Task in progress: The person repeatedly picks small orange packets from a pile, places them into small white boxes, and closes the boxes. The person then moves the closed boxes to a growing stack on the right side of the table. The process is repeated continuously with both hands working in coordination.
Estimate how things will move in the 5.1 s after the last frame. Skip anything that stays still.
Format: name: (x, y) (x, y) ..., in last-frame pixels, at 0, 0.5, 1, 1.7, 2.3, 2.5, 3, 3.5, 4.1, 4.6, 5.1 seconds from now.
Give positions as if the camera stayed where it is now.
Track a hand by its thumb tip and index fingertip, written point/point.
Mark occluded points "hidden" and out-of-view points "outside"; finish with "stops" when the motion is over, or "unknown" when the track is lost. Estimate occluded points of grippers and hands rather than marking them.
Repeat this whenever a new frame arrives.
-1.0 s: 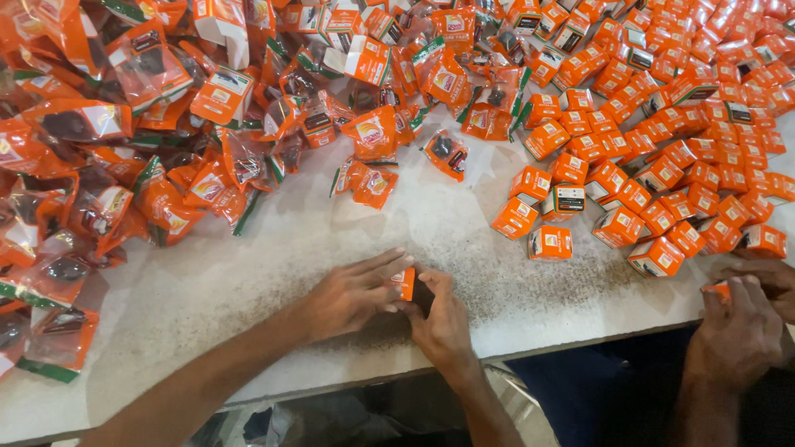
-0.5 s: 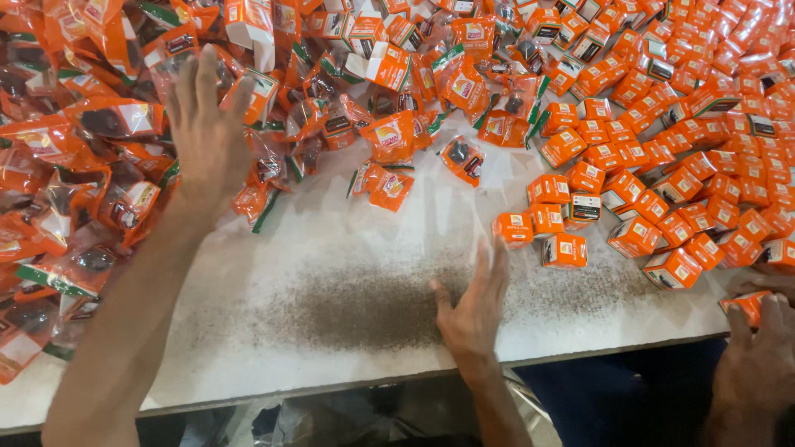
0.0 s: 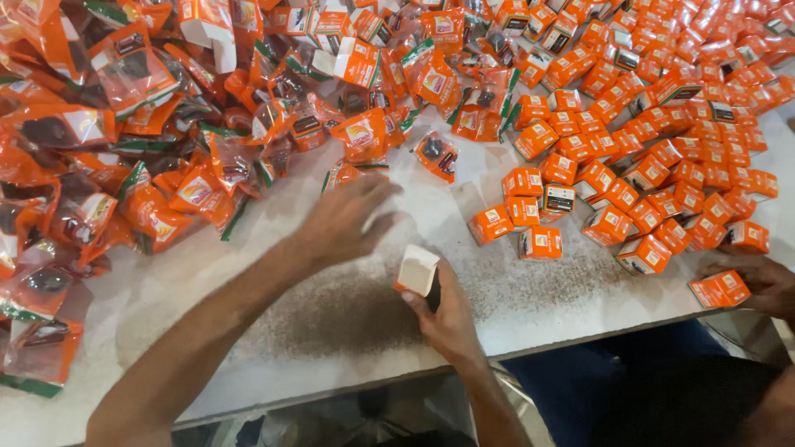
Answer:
small orange carton: (416, 273) (407, 275) (409, 271) (401, 271) (405, 274) (409, 276) (408, 277) (471, 235) (549, 197) stops
small orange carton: (207, 25) (207, 25) (207, 25) (207, 25) (207, 25) (207, 25) (207, 25) (207, 25) (416, 243) (427, 265) (418, 267)
orange plastic packet: (348, 176) (365, 217) (422, 277) (403, 275) hidden hidden hidden hidden hidden hidden hidden
orange plastic packet: (436, 155) (436, 155) (436, 155) (436, 155) (436, 155) (436, 155) (436, 155) (436, 155) (436, 155) (440, 162) (428, 282)
left hand: (384, 225)/(392, 196) (364, 244)/(352, 228) (400, 292)/(409, 274) (395, 268)/(394, 255) (402, 270)/(403, 269) (400, 274)/(409, 261) (396, 294)/(407, 282) (332, 182)/(341, 166) (394, 254)/(384, 222) (432, 169)/(445, 159) (395, 296)/(415, 278)
right hand: (402, 294)/(422, 257) (398, 300)/(418, 261) (404, 301)/(417, 269) (397, 299)/(424, 263) (403, 295)/(407, 275) (406, 297)/(409, 276) (405, 295)/(428, 275) (424, 277)/(470, 238) (408, 293)/(449, 244) (417, 287)/(442, 250) (417, 292)/(427, 258)

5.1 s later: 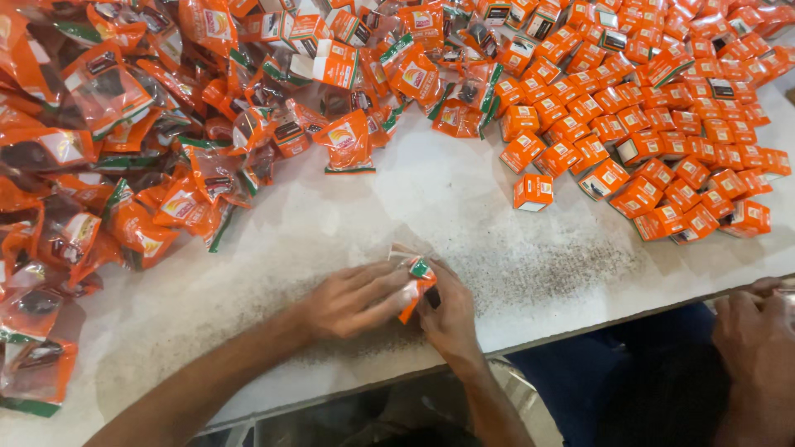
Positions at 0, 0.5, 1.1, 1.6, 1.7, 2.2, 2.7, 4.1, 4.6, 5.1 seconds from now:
small orange carton: (410, 267) (407, 263) (404, 267) (407, 275) (404, 280) (405, 273) (522, 206) stops
small orange carton: (333, 63) (333, 63) (333, 63) (333, 63) (333, 63) (333, 63) (339, 64) (418, 287) (403, 274) (401, 267)
orange plastic packet: (416, 283) (404, 265) hidden hidden hidden hidden hidden hidden hidden hidden
orange plastic packet: (345, 142) (345, 142) (345, 142) (345, 142) (345, 142) (345, 142) (345, 142) (401, 283) (406, 283) hidden
left hand: (386, 299)/(404, 279) (402, 268)/(394, 241) (389, 264)/(401, 259) (401, 289)/(414, 268) (401, 299)/(409, 274) (389, 298)/(401, 286) (334, 74)/(325, 56) (378, 308)/(395, 289) (400, 286)/(402, 273) (401, 266)/(398, 259)
right hand: (411, 292)/(419, 258) (404, 291)/(424, 256) (407, 291)/(409, 261) (411, 289)/(428, 264) (411, 289)/(436, 257) (406, 292)/(431, 247) (412, 278)/(469, 235) (399, 298)/(408, 269) (399, 303)/(412, 266) (400, 294)/(412, 262)

